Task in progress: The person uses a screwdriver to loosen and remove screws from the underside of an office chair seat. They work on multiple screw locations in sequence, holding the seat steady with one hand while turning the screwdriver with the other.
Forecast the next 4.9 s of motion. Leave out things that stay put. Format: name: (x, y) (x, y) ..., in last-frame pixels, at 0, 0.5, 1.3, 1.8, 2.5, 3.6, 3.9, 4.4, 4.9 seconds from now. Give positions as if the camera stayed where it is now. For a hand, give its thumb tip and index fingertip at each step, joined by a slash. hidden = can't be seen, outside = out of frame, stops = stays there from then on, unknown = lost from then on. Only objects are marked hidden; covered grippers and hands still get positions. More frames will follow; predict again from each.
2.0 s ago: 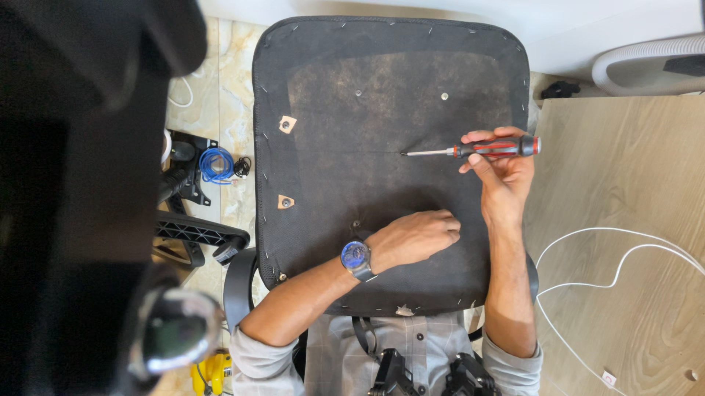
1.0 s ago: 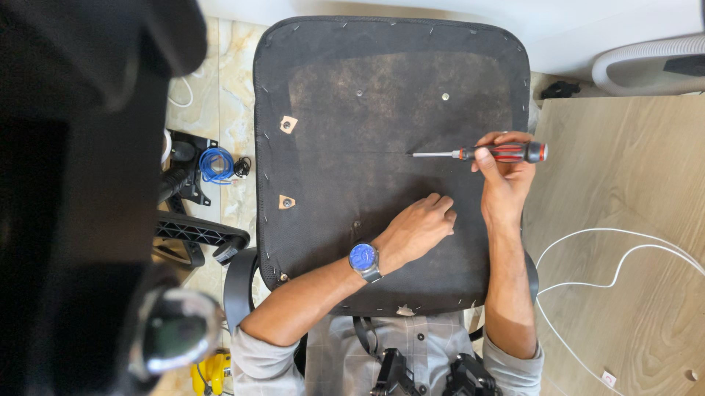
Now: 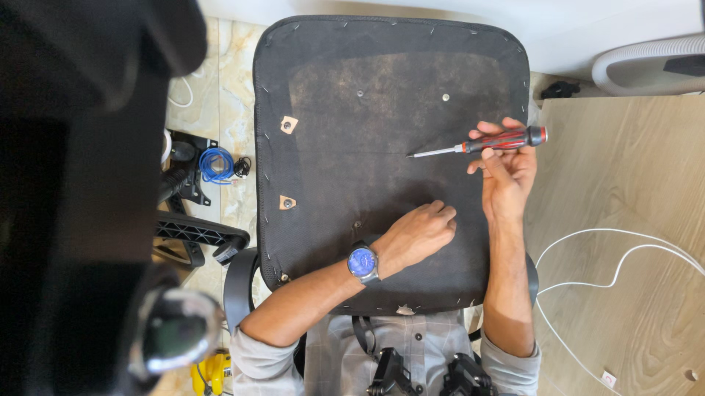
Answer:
left hand: (440, 231)/(437, 230) (419, 168)/(415, 137) (412, 161)/(407, 127) stops
right hand: (486, 151)/(507, 124) (484, 152)/(505, 129) (469, 154)/(492, 131) (475, 154)/(497, 133) (470, 153)/(498, 131) (472, 155)/(493, 131) (472, 158)/(497, 131) (470, 157)/(491, 129) (466, 157)/(487, 130)

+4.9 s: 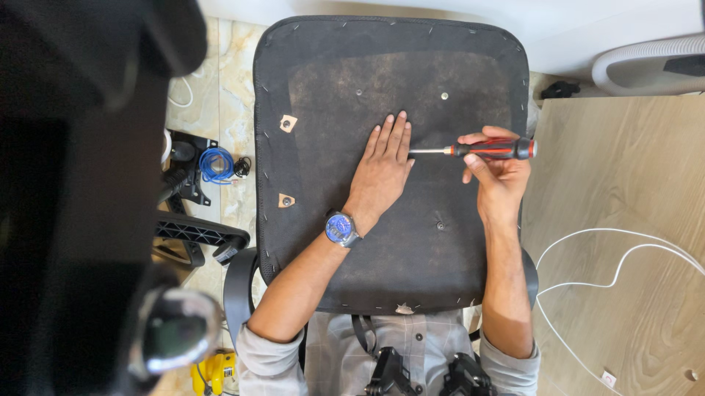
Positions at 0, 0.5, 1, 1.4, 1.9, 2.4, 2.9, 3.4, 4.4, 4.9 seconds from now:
right hand: (466, 156)/(487, 129) (475, 157)/(496, 134) (484, 152)/(502, 124) (490, 151)/(510, 123) (487, 157)/(503, 127) (480, 149)/(498, 120) (466, 156)/(492, 135) (472, 153)/(496, 125) (463, 154)/(483, 130) (464, 155)/(484, 126)

